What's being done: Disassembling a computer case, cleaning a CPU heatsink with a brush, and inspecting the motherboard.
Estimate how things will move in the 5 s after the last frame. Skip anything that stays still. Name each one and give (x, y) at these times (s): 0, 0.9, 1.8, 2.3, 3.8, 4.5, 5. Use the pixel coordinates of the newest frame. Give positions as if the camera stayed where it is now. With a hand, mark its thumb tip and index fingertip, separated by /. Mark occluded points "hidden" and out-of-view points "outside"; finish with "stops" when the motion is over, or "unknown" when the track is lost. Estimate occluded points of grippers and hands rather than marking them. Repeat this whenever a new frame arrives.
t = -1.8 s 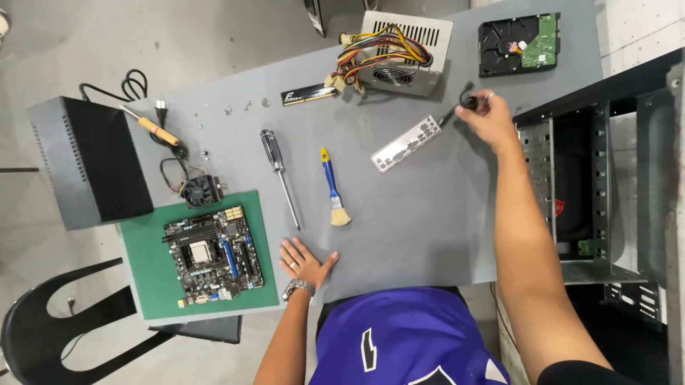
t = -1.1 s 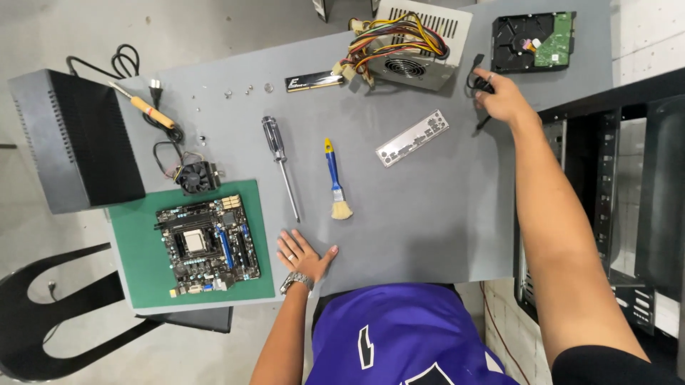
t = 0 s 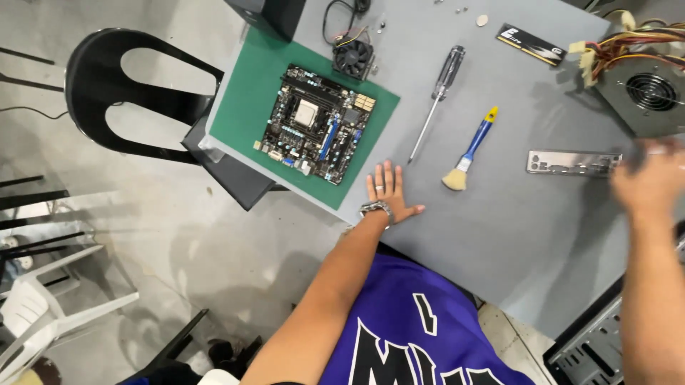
bundled black SATA cable: (638, 156) (683, 168) stops
CPU heatsink with black fan: (352, 59) (352, 59) (362, 60) (353, 78) (376, 195) (385, 207) (386, 202)
blue and yellow paintbrush: (472, 149) (472, 149) (472, 149) (472, 149) (452, 270) (526, 312) (545, 304)
left hand: (423, 208)/(396, 167) (309, 223)/(314, 228) (354, 86)/(373, 42) (348, 70)/(372, 53) (345, 164)/(398, 154) (359, 153)/(431, 173) (364, 158)/(436, 172)
right hand: (621, 162)/(643, 144) (363, 198)/(367, 190) (400, 313)/(407, 317) (457, 225)/(470, 229) (424, 241)/(417, 229) (476, 272)/(473, 251) (501, 282)/(488, 247)

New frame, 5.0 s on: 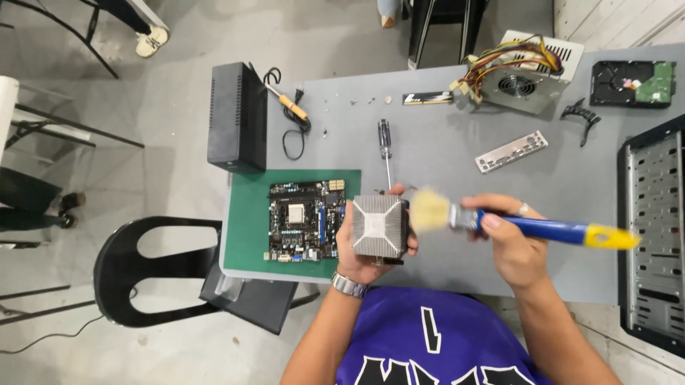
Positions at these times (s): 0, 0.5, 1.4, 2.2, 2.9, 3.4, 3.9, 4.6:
CPU heatsink with black fan: (379, 226) (383, 230) (412, 254) (407, 266) (414, 281) (409, 278) (417, 238) (412, 224)
blue and yellow paintbrush: (522, 226) (507, 233) (567, 278) (522, 298) (520, 215) (502, 225) (489, 286) (505, 296)
left hand: (347, 201)/(401, 187) (345, 201)/(410, 195) (393, 220)/(432, 222) (398, 226)/(430, 238) (414, 245)/(435, 265) (406, 244)/(428, 255) (408, 218)/(420, 208) (406, 205)/(412, 195)
right hand: (481, 226)/(461, 211) (479, 225)/(464, 209) (501, 253)/(484, 242) (480, 274)/(461, 273) (495, 223)/(477, 233) (484, 227)/(464, 223) (451, 279)/(432, 272) (473, 286)/(449, 276)

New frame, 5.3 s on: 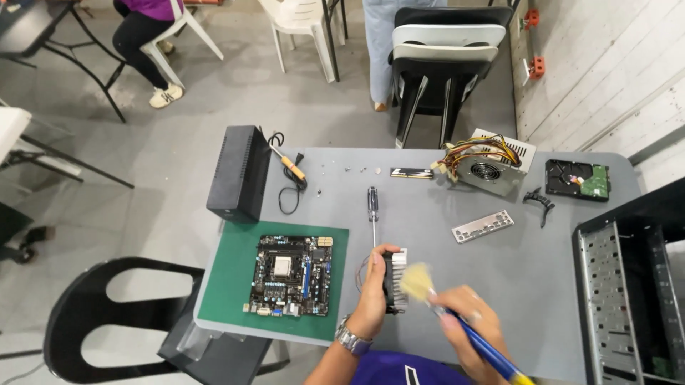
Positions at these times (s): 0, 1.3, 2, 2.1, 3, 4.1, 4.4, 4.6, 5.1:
CPU heatsink with black fan: (394, 281) (379, 273) (392, 308) (386, 305) (369, 262) (357, 267) (357, 267) (350, 263) (359, 264)
blue and yellow paintbrush: (467, 329) (507, 325) (530, 330) (488, 322) (442, 342) (438, 327) (437, 325) (438, 327) (457, 317)
left hand: (378, 254)/(400, 254) (383, 294)/(391, 257) (411, 341)/(394, 280) (405, 338)/(393, 280) (347, 248)/(383, 251) (360, 260)/(349, 243) (359, 260)/(346, 243) (351, 256)/(343, 245) (336, 252)/(377, 250)
right hand: (447, 326)/(430, 316) (465, 307)/(447, 289) (478, 320)/(455, 320) (456, 311)/(435, 304) (418, 329)/(409, 308) (407, 310)/(396, 302) (405, 305)/(395, 299) (408, 312)/(391, 296) (422, 303)/(409, 290)

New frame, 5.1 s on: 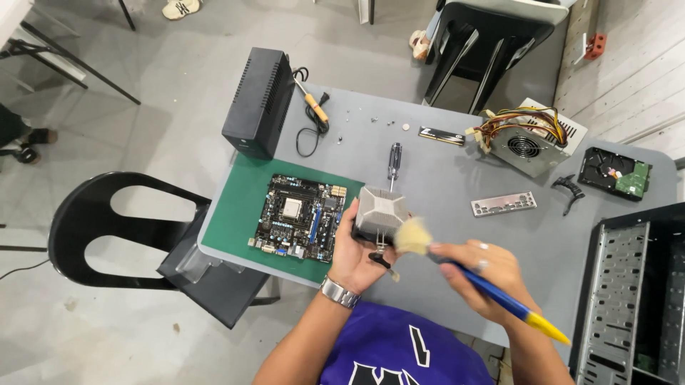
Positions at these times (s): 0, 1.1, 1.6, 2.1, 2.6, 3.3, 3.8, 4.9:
CPU heatsink with black fan: (380, 216) (388, 249) (405, 281) (412, 287) (398, 264) (402, 254) (385, 273) (379, 269)
blue and yellow paintbrush: (482, 284) (521, 235) (526, 248) (512, 231) (482, 269) (489, 311) (516, 281) (506, 271)
left hand: (358, 200)/(402, 205) (359, 227)/(399, 200) (391, 259)/(428, 238) (412, 260)/(420, 274) (400, 245)/(414, 249) (395, 233)/(409, 244) (381, 251)/(410, 255) (370, 242)/(403, 245)
right hand: (447, 265)/(435, 251) (508, 231)/(478, 228) (520, 231)/(496, 245) (506, 215)/(475, 237) (470, 253)/(451, 248) (456, 299)/(438, 287) (475, 258)/(466, 250) (475, 258)/(463, 254)

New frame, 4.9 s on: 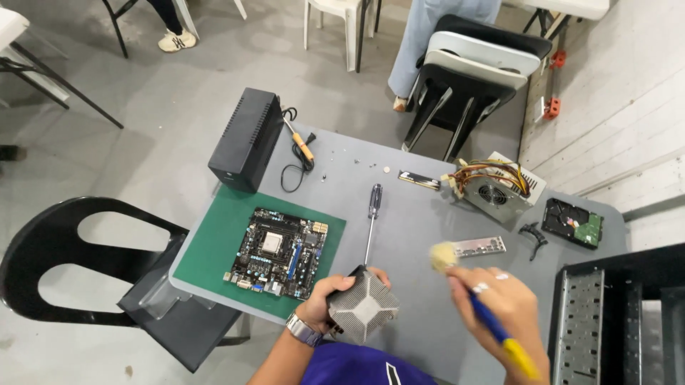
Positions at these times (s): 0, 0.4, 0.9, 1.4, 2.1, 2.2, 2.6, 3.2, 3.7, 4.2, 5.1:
CPU heatsink with black fan: (362, 306) (358, 280) (360, 279) (365, 277) (377, 285) (375, 289) (367, 303) (319, 293) (280, 284) (235, 256) (219, 216)
blue and yellow paintbrush: (483, 311) (475, 355) (468, 325) (436, 338) (474, 336) (472, 333) (450, 320) (375, 302) (360, 231) (332, 226) (289, 226)
left hand: (354, 279)/(386, 282) (340, 262)/(376, 252) (340, 258)/(374, 249) (350, 261)/(375, 245) (379, 278)/(388, 258) (377, 279)/(386, 260) (361, 285)/(372, 277) (315, 280)/(319, 270) (298, 307)/(271, 255) (211, 245)/(243, 224) (195, 197)/(234, 200)
right hand: (454, 298)/(442, 293) (440, 328)/(424, 321) (427, 300)/(433, 314) (413, 320)/(394, 318) (443, 313)/(422, 315) (443, 303)/(423, 303) (418, 296)/(406, 298) (344, 295)/(343, 301) (339, 228)/(334, 244) (312, 227)/(308, 236) (261, 214)/(261, 216)

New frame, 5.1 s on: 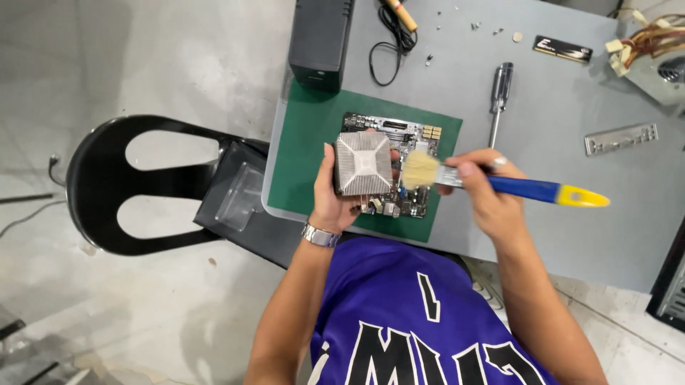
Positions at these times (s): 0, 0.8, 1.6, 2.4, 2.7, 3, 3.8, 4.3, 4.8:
CPU heatsink with black fan: (364, 164) (407, 163) (299, 197) (328, 189) (343, 189) (388, 196) (399, 188) (393, 188) (397, 182)
blue and yellow paintbrush: (503, 185) (507, 222) (469, 224) (458, 151) (465, 152) stops
left hand: (330, 140)/(375, 135) (388, 135)/(415, 150) (319, 192)/(287, 178) (339, 181)/(323, 164) (346, 177)/(335, 170) (366, 194)/(366, 184) (374, 180)/(375, 180) (394, 211)/(376, 175) (381, 191)/(381, 165)
right hand: (448, 166)/(438, 165) (466, 205)/(467, 192) (460, 235)/(469, 224) (447, 145)/(457, 126) (349, 227)/(362, 173) (393, 201)/(401, 174) (408, 185)/(413, 178) (383, 207)/(402, 189) (392, 205)/(411, 172)

